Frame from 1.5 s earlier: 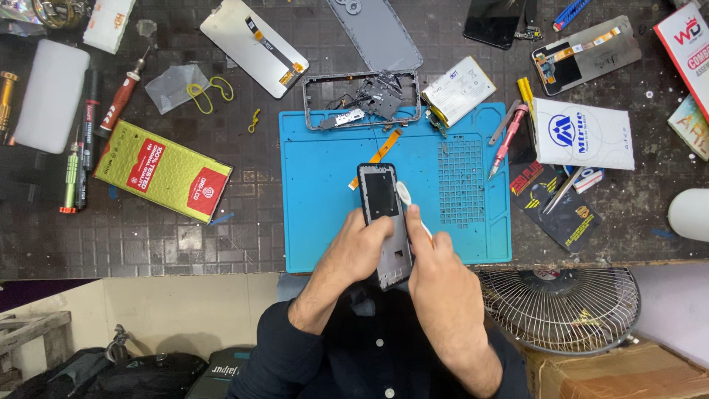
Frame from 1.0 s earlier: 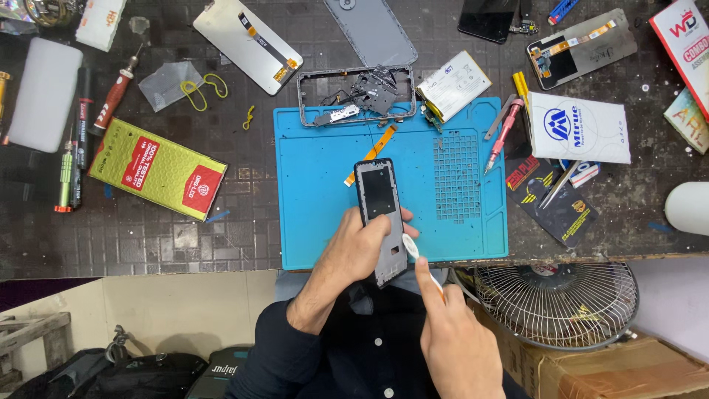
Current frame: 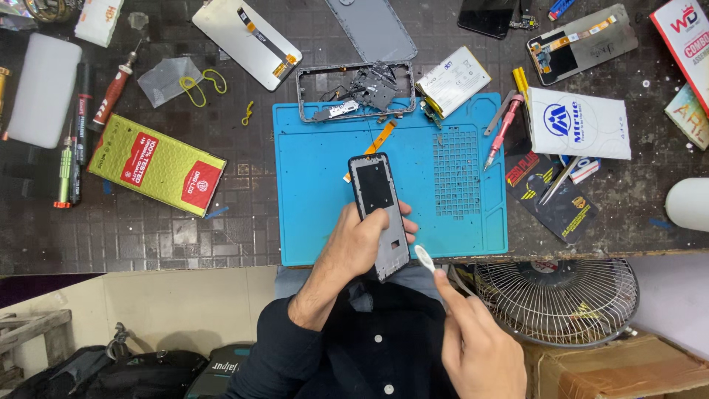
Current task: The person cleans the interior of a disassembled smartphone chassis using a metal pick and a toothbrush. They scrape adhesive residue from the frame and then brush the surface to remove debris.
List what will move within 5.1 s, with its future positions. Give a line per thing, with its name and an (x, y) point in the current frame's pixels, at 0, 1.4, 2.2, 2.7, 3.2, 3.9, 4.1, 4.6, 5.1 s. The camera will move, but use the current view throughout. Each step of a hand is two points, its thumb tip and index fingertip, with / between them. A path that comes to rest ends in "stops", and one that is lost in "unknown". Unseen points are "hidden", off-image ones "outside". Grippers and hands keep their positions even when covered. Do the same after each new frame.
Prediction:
grey smartphone chassis: (379, 216) (378, 219) (378, 215) (377, 215) (372, 211) (362, 212) stops
white and orange toothbrush: (453, 293) (423, 240) (444, 255) (450, 248) (462, 262) (447, 276) (437, 285) (426, 281) (433, 293)
left hand: (383, 216)/(408, 212) (378, 221)/(407, 213) (380, 219)/(407, 207) (378, 219)/(407, 207) (372, 218)/(405, 202) (360, 222)/(401, 204) (362, 223)/(399, 203) (359, 217)/(397, 203) (357, 216)/(398, 201)
right hand: (450, 314)/(440, 268) (406, 241)/(416, 234) (429, 249)/(431, 251) (432, 240)/(427, 247) (447, 254)/(443, 261) (439, 279)/(445, 247) (434, 287)/(432, 255) (422, 283)/(422, 250) (429, 297)/(433, 270)

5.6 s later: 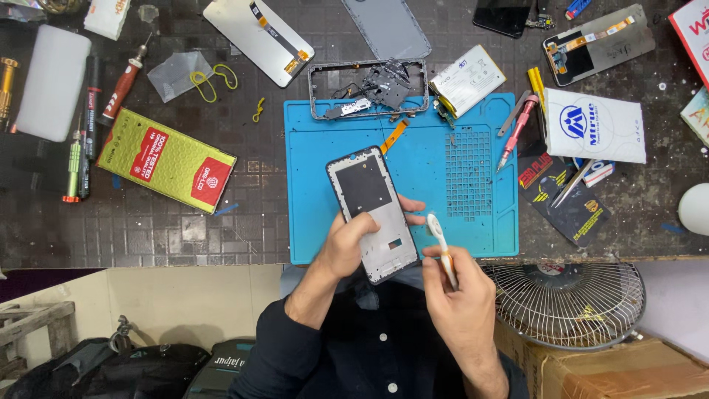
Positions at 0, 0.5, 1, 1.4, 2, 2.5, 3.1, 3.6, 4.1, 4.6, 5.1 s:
grey smartphone chassis: (372, 214) (379, 216) (376, 212) (373, 212) (370, 210) (359, 206) (363, 211) (368, 214) (369, 218) (381, 224) (384, 226)
white and orange toothbrush: (449, 264) (435, 243) (435, 241) (442, 246) (455, 266) (490, 254) (515, 254) (493, 253) (466, 241) (413, 163) (399, 169)
left hand: (374, 222)/(410, 203) (383, 222)/(415, 204) (381, 223)/(413, 203) (376, 223)/(409, 200) (373, 220)/(401, 194) (357, 213)/(395, 190) (358, 218)/(405, 198) (365, 222)/(410, 202) (368, 228)/(411, 206) (383, 229)/(412, 214) (386, 229)/(411, 221)
right hand: (427, 260)/(433, 254) (420, 248)/(430, 246) (420, 242)/(433, 250) (423, 243)/(430, 246) (443, 265)/(437, 267) (468, 242)/(477, 242) (490, 237)/(498, 237) (466, 238)/(472, 238) (436, 227)/(445, 226) (402, 163)/(406, 148) (399, 173)/(407, 159)

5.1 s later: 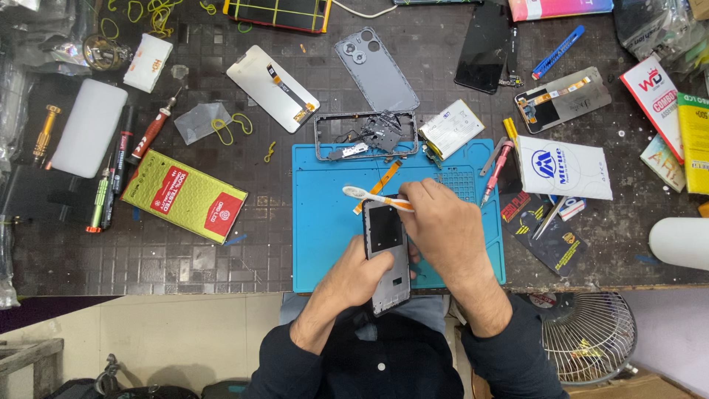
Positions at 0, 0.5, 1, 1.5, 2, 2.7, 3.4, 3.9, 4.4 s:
grey smartphone chassis: (387, 255) (388, 255) (389, 252) (390, 256) (379, 270) (409, 263) (376, 243) stops
white and orange toothbrush: (399, 204) (411, 201) (427, 200) (464, 204) (452, 211) (477, 249) (570, 239) (625, 202) (625, 202)
metal tweezers: (551, 217) (551, 217) (551, 217) (551, 217) (551, 217) (551, 217) (551, 217) (563, 209) (553, 235)
left hand: (388, 258)/(411, 251) (388, 258)/(412, 254) (390, 256)/(414, 253) (389, 264)/(414, 261) (369, 272)/(409, 283) (374, 327)/(395, 206) (375, 276)/(378, 214) (373, 272)/(376, 214) (373, 271)/(378, 213)
right hand: (399, 207)/(406, 195) (405, 204)/(409, 187) (416, 200)/(426, 189) (452, 203)/(450, 218) (431, 212)/(429, 215) (464, 242)/(450, 251) (558, 246)/(592, 224) (546, 217)/(574, 211) (556, 267)/(546, 254)

